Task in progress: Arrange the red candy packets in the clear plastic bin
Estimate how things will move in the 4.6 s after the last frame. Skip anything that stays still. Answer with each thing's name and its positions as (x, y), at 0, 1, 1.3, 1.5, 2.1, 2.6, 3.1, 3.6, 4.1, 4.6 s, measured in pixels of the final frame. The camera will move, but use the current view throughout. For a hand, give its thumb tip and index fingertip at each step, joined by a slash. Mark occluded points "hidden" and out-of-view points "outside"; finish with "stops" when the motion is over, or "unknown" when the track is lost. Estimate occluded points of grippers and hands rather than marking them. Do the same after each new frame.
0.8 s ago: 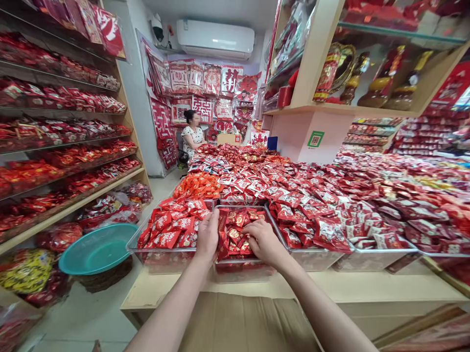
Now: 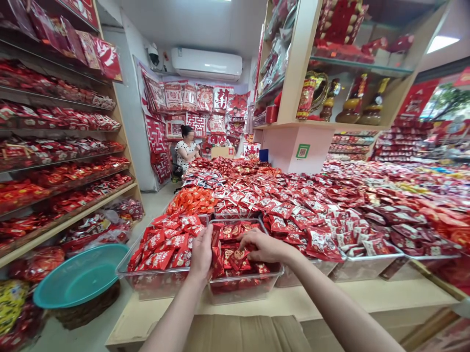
bunch of red candy packets: hidden (216, 258) (215, 259) (216, 258) (218, 264) (220, 268) (215, 257) (216, 260) (224, 275) (211, 275)
red candy packet with gold print: hidden hidden hidden (225, 239) (239, 227) (227, 232) (245, 231) (229, 234) hidden hidden
right hand: (250, 253)/(242, 249) (241, 265)/(233, 259) (226, 262)/(226, 259) (226, 248)/(222, 249) (236, 232)/(239, 228) (238, 236)/(238, 231) (254, 228)/(253, 224) (231, 239)/(227, 241) (236, 251)/(231, 253) (233, 249)/(230, 248)

